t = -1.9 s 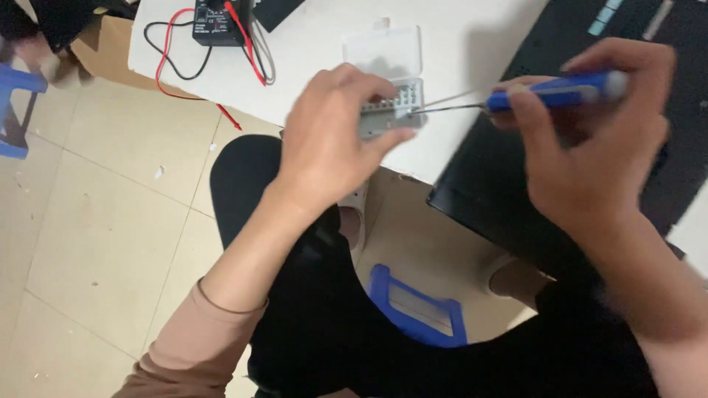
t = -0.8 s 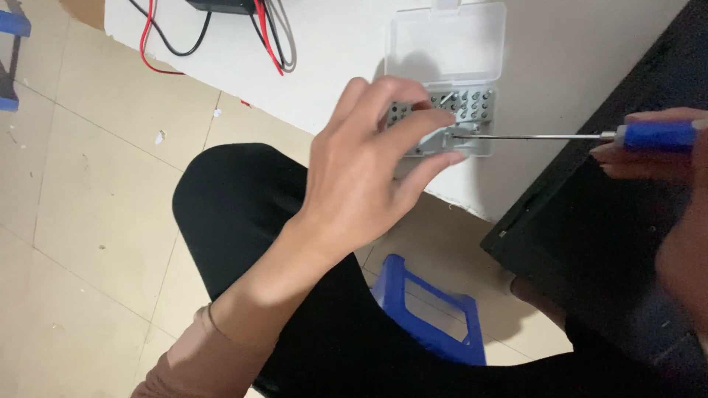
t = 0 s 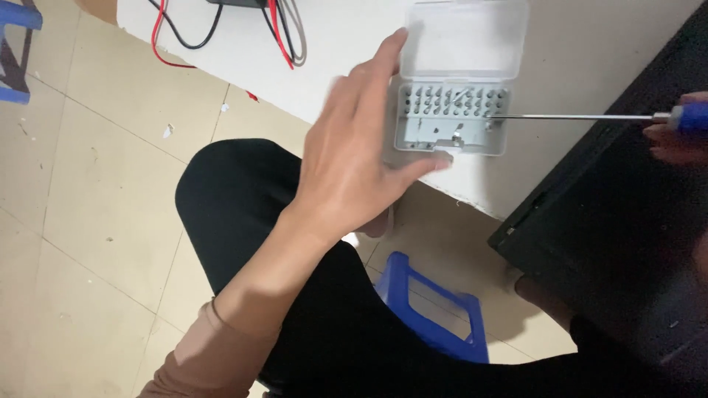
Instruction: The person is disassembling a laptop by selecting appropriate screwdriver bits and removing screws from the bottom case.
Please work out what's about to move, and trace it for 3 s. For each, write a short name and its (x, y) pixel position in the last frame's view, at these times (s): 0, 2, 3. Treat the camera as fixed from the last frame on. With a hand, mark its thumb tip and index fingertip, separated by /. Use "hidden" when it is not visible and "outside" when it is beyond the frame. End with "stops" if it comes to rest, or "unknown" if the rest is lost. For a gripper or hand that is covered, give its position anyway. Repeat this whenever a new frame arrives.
blue-handled screwdriver: (669, 117) (687, 168) outside
clear plastic screwdriver bit case: (456, 97) (601, 99) (469, 75)
left hand: (448, 165)/(396, 40) (558, 167)/(543, 103) (462, 132)/(421, 65)
right hand: (687, 96)/(658, 116) outside/(683, 172) outside

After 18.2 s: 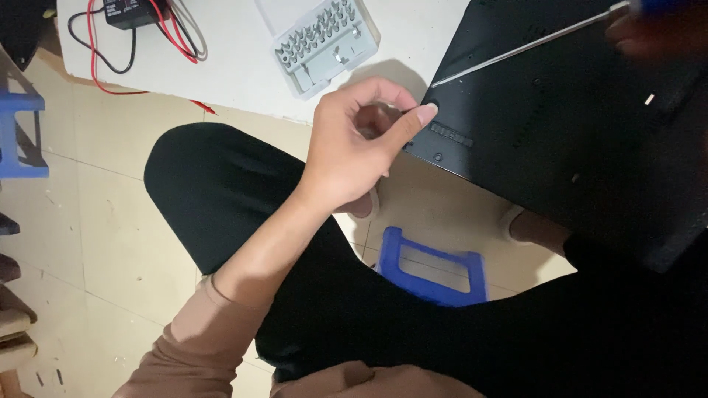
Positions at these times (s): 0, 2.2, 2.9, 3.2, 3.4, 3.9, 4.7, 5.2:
blue-handled screwdriver: hidden (652, 80) (579, 113) (582, 97) (592, 92) (621, 72) (626, 65) (623, 64)
left hand: (431, 108)/(419, 115) (439, 178)/(421, 131) (437, 174)/(418, 132) (436, 174)/(417, 132) (436, 174)/(417, 130) (437, 177)/(418, 130) (443, 183)/(423, 134) (423, 130)/(423, 127)

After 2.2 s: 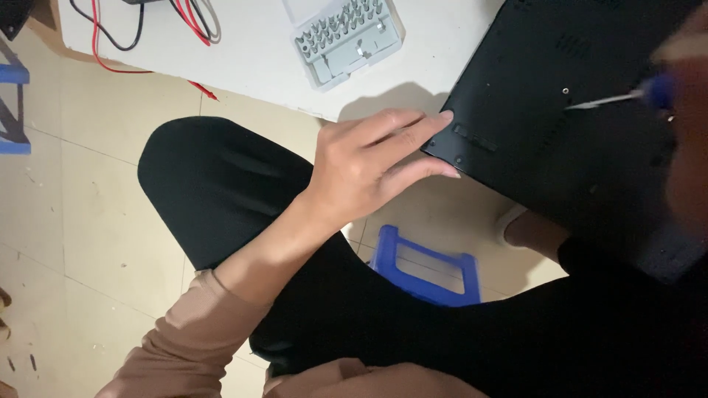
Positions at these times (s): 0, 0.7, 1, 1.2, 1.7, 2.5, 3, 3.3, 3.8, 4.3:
blue-handled screwdriver: (653, 92) (610, 111) (615, 95) (624, 91) (651, 73) (657, 67) (653, 66) (655, 62) (661, 49) (624, 66)
left hand: (456, 171)/(444, 122) (452, 168)/(441, 122) (452, 168)/(440, 122) (452, 167)/(440, 121) (453, 170)/(442, 121) (458, 176)/(446, 125) (446, 121)/(447, 118) (447, 125)/(441, 118) (448, 164)/(438, 111) (450, 168)/(441, 122)
right hand: (684, 129)/(643, 76) (531, 89)/(568, 82) (546, 92)/(576, 58) (555, 89)/(570, 68) (595, 62)/(570, 82) (599, 56)/(567, 89) (585, 66)/(561, 89) (600, 55)/(562, 91) (614, 48)/(550, 79) (576, 49)/(537, 95)

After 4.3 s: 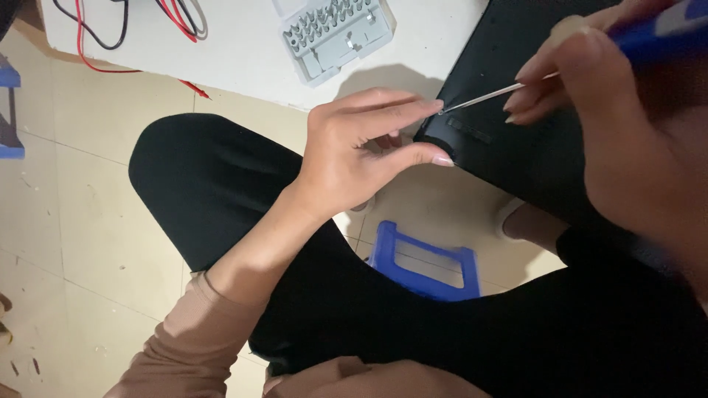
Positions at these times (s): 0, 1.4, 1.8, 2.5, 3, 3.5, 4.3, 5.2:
blue-handled screwdriver: (625, 45) (605, 41) (580, 50) (557, 61) (521, 46) (545, 55) hidden (521, 40)
left hand: (446, 159)/(436, 111) (446, 156)/(439, 109) (448, 156)/(439, 109) (447, 126)/(446, 109) (452, 114)/(448, 107) (447, 113)/(447, 104) (440, 109)/(447, 109) (457, 116)/(446, 111)
right hand: (575, 29)/(535, 79) (543, 24)/(550, 33) (517, 29)/(537, 51) (477, 56)/(538, 66) (427, 58)/(555, 108) (556, 68)/outside unknown

